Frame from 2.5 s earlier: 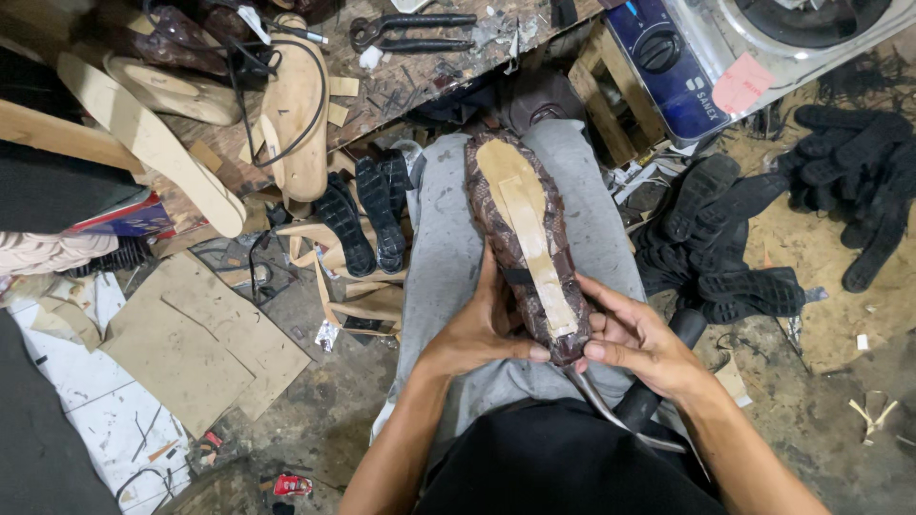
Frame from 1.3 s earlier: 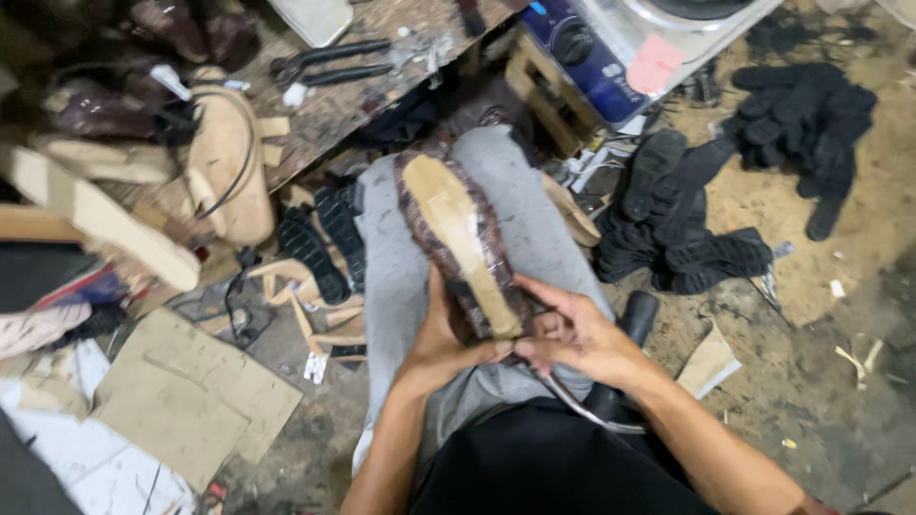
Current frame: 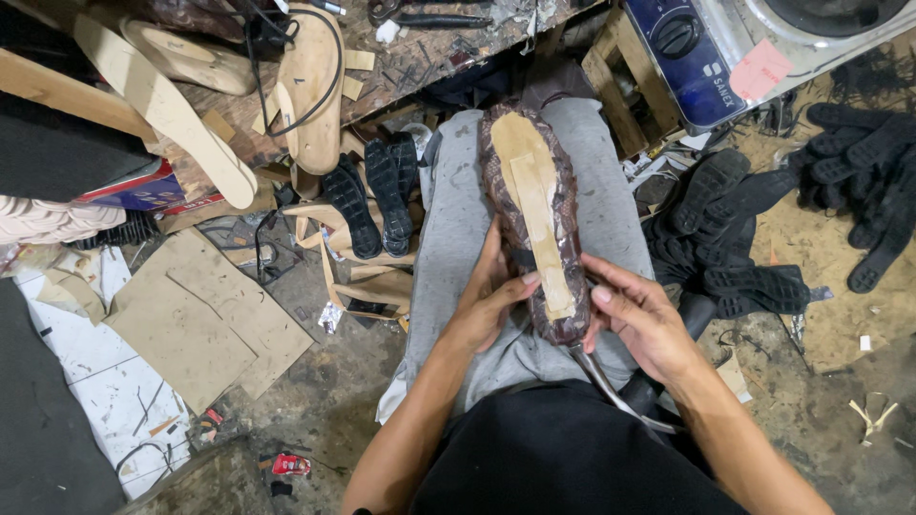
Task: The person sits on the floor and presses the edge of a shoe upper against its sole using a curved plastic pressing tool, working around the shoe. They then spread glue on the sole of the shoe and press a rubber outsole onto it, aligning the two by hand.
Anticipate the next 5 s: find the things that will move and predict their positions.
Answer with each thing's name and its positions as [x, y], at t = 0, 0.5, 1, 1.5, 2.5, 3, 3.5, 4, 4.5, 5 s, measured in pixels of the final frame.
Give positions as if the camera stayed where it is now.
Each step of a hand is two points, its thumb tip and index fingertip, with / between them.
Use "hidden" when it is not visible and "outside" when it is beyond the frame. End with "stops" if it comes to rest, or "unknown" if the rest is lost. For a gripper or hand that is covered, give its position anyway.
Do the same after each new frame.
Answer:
brown patterned shoe upper on a last: [534, 226] [540, 231] [569, 270] [560, 304] [575, 291] [549, 234] stops
left hand: [537, 285]/[505, 207] [544, 293]/[512, 212] [560, 326]/[526, 223] [535, 250]/[553, 232] [582, 226]/[582, 209] [407, 218]/[394, 212] [412, 212]/[373, 193] [382, 215]/[386, 182] [398, 225]/[390, 205] [386, 225]/[371, 202]
right hand: [600, 293]/[577, 261] [582, 316]/[579, 274] [589, 291]/[593, 231] [604, 255]/[571, 220] [622, 249]/[617, 197] [652, 199]/[649, 180] [693, 218]/[687, 208] [660, 191]/[656, 179] stops

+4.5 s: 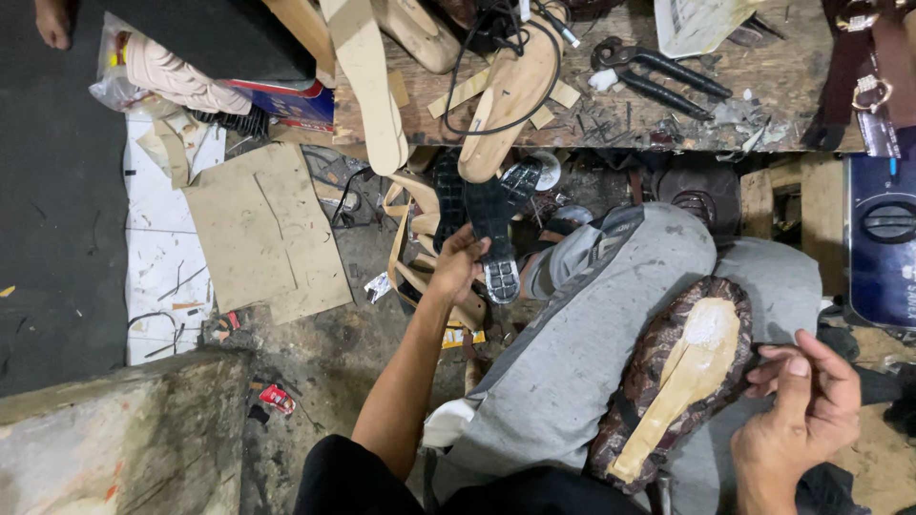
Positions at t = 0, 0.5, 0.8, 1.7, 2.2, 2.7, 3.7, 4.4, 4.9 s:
stack of black rubber outsoles: [521, 182] [521, 182] [521, 182] [521, 182] [513, 202] [480, 272] [572, 349] [571, 345] [589, 336]
black rubber outsole: [491, 236] [488, 235] [487, 235] hidden hidden hidden [633, 290] [650, 332] [664, 330]
left hand: [489, 241]/[490, 217] [478, 235]/[474, 206] [480, 234]/[477, 205] [506, 219]/[484, 196] [509, 229]/[484, 215] [469, 297]/[481, 291] [607, 321]/[613, 277] [556, 309]/[559, 267] [529, 295]/[547, 267]
right hand: [796, 360]/[797, 351] [793, 355]/[792, 347] [792, 356]/[789, 347] [818, 385]/[818, 381] [802, 409]/[800, 401] [788, 397]/[788, 389] [654, 393]/[679, 335] [670, 422]/[771, 379] [673, 409]/[775, 370]

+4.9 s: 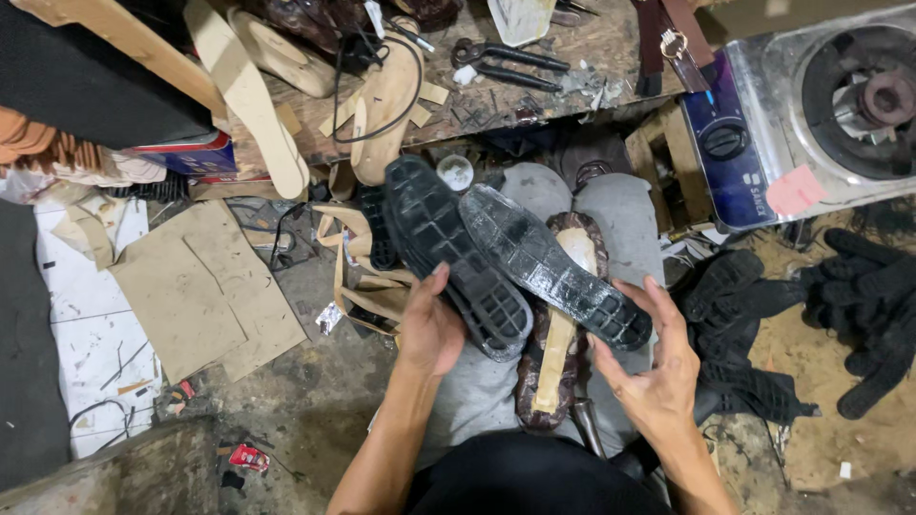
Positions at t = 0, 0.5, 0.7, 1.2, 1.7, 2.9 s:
stack of black rubber outsoles: [455, 263] [441, 273] [451, 275] [466, 272] [475, 257] [487, 273]
black rubber outsole: [455, 255] [441, 269] [455, 268] [477, 260] [564, 261] [585, 264]
left hand: [445, 271]/[458, 245] [432, 286]/[440, 254] [452, 293]/[454, 256] [487, 298]/[485, 253] [439, 255]/[490, 241] [430, 249]/[486, 218]
right hand: [590, 338]/[650, 275] [585, 344]/[652, 270] [600, 350]/[680, 274] [521, 379]/[587, 280] [606, 351]/[682, 281] [542, 377]/[603, 294]

